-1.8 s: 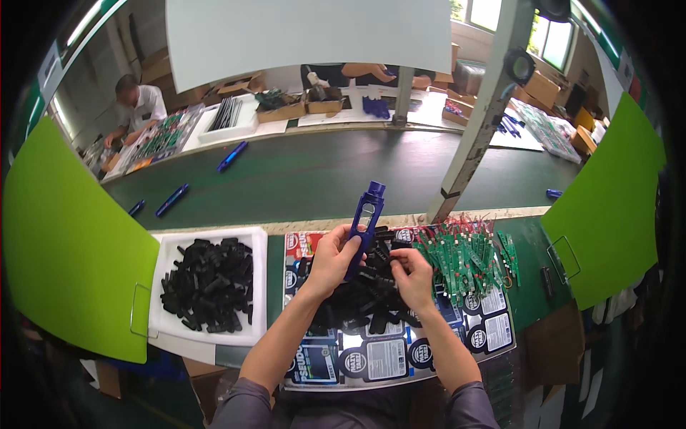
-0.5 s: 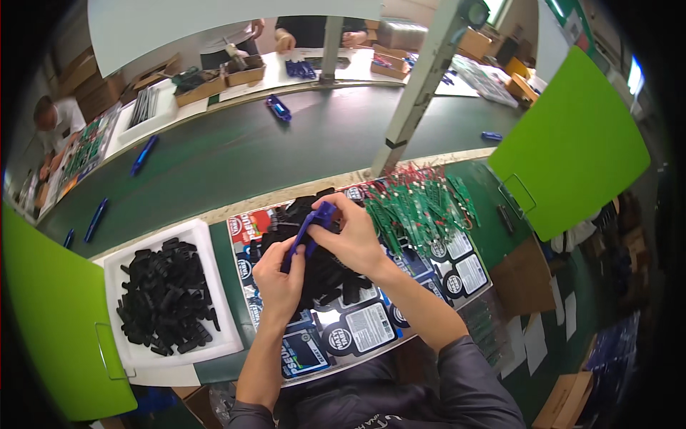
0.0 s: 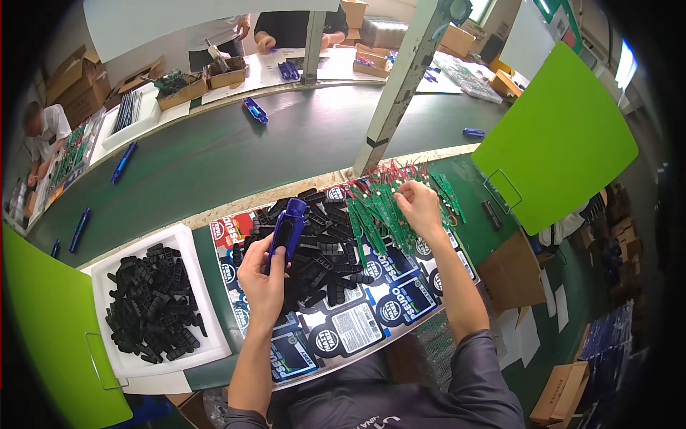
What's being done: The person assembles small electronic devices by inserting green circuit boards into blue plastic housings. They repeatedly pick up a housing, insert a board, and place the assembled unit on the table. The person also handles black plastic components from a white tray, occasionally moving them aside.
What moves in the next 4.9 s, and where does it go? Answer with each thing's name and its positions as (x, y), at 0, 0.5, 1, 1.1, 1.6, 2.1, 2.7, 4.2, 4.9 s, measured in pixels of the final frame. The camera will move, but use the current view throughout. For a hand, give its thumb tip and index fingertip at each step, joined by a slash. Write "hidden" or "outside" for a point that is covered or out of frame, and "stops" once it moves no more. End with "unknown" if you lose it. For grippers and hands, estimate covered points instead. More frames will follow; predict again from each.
blue plastic housing: (285, 234) (289, 233) (280, 236) (281, 243) (278, 242) (279, 242) (284, 246) (237, 224) (295, 142)
green circuit board with wires: hidden (393, 204) (357, 219) (320, 252) (277, 261) (278, 259) (285, 240) (235, 217) (295, 140)
left hand: (281, 248)/(278, 233) (283, 249)/(280, 234) (283, 246)/(286, 233) (270, 243)/(285, 232) (272, 241)/(290, 230) (272, 241)/(290, 230) (288, 249)/(296, 233) (241, 234)/(237, 218) (279, 154)/(276, 147)
right hand: (395, 195)/(400, 192) (387, 200)/(392, 192) (376, 206)/(376, 187) (346, 228)/(346, 206) (301, 247)/(300, 228) (302, 246)/(300, 228) (299, 237)/(304, 213) (312, 252)/(311, 241) (316, 250)/(316, 244)

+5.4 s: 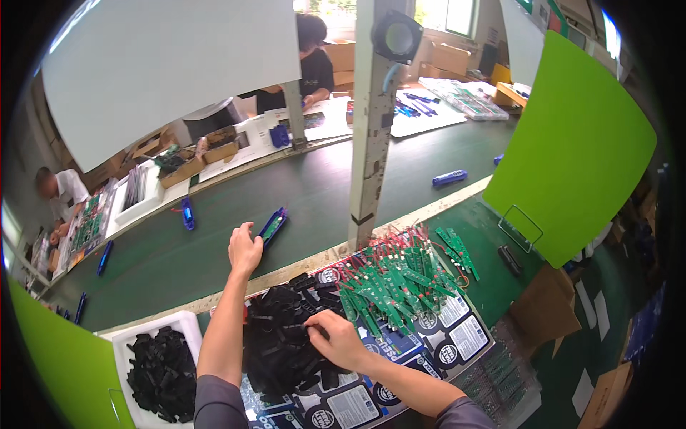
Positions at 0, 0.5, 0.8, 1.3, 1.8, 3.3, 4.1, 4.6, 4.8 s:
black plastic button insert: (307, 327) (320, 315) (324, 314) (326, 315) (318, 316) (317, 317) (323, 311) (327, 310) (324, 314)
left hand: (258, 238)/(251, 225) (262, 321)/(259, 312) (260, 332)/(256, 324) (262, 331)/(258, 325) (257, 331)/(254, 323) (252, 332)/(251, 324) outside (345, 401)/(346, 393) (293, 344)/(285, 325)
right hand: (311, 331)/(311, 324) (322, 316)/(321, 311) (326, 317)/(325, 312) (326, 319)/(325, 313) (320, 321)/(319, 313) (320, 321)/(319, 314) (325, 314)/(323, 309) stops

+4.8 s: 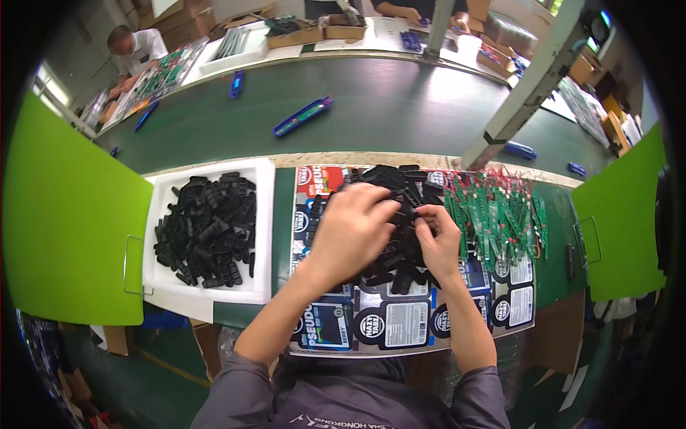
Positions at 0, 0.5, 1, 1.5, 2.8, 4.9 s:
blue plastic housing: (519, 150) (519, 150) (519, 150) (519, 150) (519, 150) (456, 144)
black plastic button insert: (417, 214) (418, 215) (439, 208) (442, 204) (442, 202) (427, 206)
left hand: (387, 229)/(392, 205) (362, 219)/(347, 191) (406, 195)/(402, 162) (419, 208)/(418, 180) (417, 230)/(425, 219) (450, 147)/(455, 136)
right hand: (418, 219)/(418, 211) (417, 221)/(418, 213) (437, 214)/(438, 205) (443, 207)/(445, 199) (443, 206)/(444, 199) (424, 212)/(430, 203)

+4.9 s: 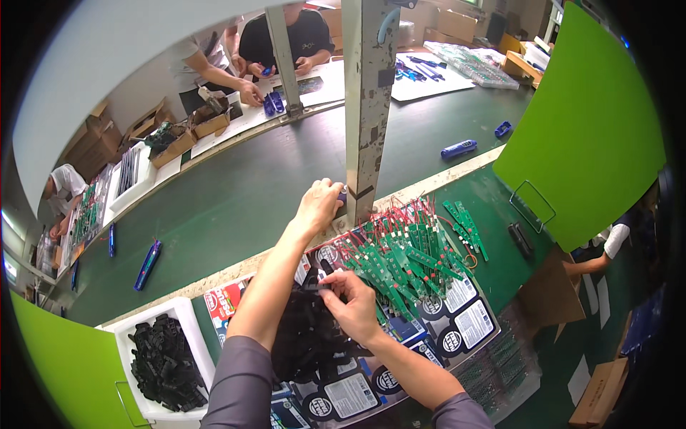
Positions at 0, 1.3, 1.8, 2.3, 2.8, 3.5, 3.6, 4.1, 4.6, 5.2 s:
blue plastic housing: (342, 197) (265, 374) (270, 373) (270, 373) (268, 372) (238, 381) (237, 384) (232, 389) (238, 388) (249, 384)
green circuit board with wires: hidden hidden hidden (419, 265) (396, 310) (255, 413) (243, 416) (235, 410) (238, 406) (243, 403)
black plastic button insert: (323, 285) (299, 323) (292, 324) (294, 328) (303, 328) (283, 322) (282, 323) (282, 327) (287, 325) (294, 321)
left hand: (337, 202)/(339, 188) (295, 333)/(294, 323) (285, 342)/(285, 330) (289, 345)/(288, 332) (295, 345)/(298, 331) (265, 339)/(282, 316) (260, 339)/(281, 318) (262, 345)/(283, 324) (266, 344)/(287, 322) (274, 341)/(295, 320)
right hand: (322, 292)/(323, 282) (307, 316)/(316, 308) (392, 264)/(396, 256) (419, 249)/(422, 240) (413, 259)/(424, 251) (316, 351)/(315, 332) (299, 358)/(298, 338) (284, 355)/(282, 338) (289, 349)/(286, 333) (293, 344)/(287, 331)

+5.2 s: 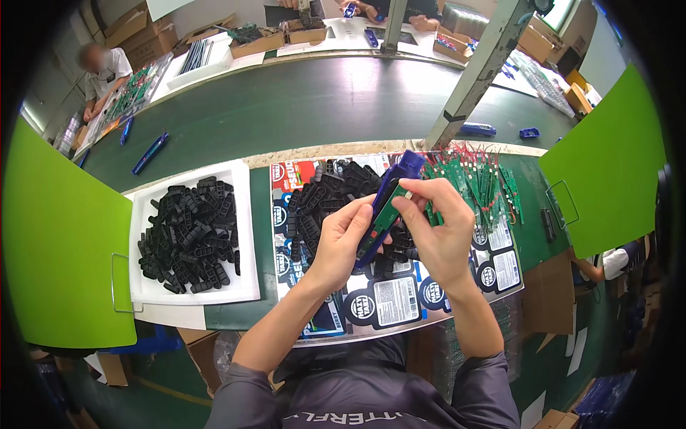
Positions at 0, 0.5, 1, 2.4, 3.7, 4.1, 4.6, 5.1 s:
blue plastic housing: (385, 204) (394, 199) (336, 171) (315, 114) (274, 121) stops
blue plastic housing: (477, 130) (477, 130) (477, 130) (477, 130) (409, 97) (407, 176) (413, 195) (405, 192)
green circuit board with wires: (385, 216) (393, 199) (336, 165) (317, 112) (276, 120) stops
black plastic button insert: hidden hidden (409, 184) (392, 199) (402, 190) (412, 185) (410, 197) (391, 194)
left hand: (367, 205)/(385, 195) (381, 221)/(387, 199) (330, 184)/(333, 162) (308, 119)/(304, 112) (378, 113)/(383, 110) (383, 198)/(383, 192) (395, 210)/(389, 207) (379, 206)/(377, 201)
right hand: (397, 203)/(403, 185) (394, 196)/(428, 158) (415, 193)/(419, 181) (397, 205)/(400, 197) (406, 195)/(411, 187) (422, 187)/(428, 179) (418, 197)/(430, 187) (443, 188)/(448, 176)

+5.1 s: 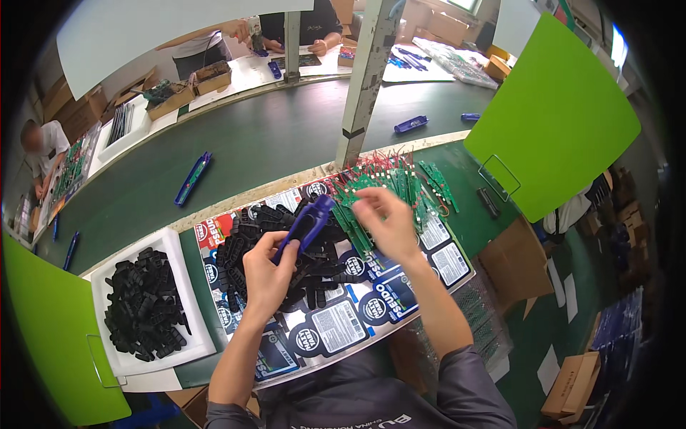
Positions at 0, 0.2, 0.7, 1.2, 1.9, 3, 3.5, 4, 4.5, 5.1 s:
blue plastic housing: (304, 227) (292, 227) (270, 227) (250, 233) (253, 233) (254, 243) (254, 236) (260, 232) (262, 232) (221, 229)
green circuit board with wires: hidden (396, 206) (406, 197) (283, 246) (275, 247) (273, 242) (279, 232) (281, 228) (284, 228) (240, 220)
black plastic button insert: (304, 227) (294, 226) (283, 228) (275, 219) (280, 220) hidden hidden hidden hidden hidden
left hand: (295, 243)/(293, 237) (288, 241)/(286, 232) (281, 245)/(282, 236) (259, 237)/(273, 222) (262, 239)/(275, 221) (268, 239)/(282, 224) (280, 243)/(282, 223) (280, 244)/(283, 226) (281, 245)/(281, 228) (241, 235)/(242, 223)
right hand: (354, 207)/(358, 194) (394, 197)/(396, 192) (408, 183)/(407, 176) (296, 232)/(295, 209) (286, 234)/(283, 215) (281, 226)/(277, 211) (279, 219)/(277, 204) (283, 216)/(289, 192) (283, 219)/(288, 199) (305, 243)/(314, 233)

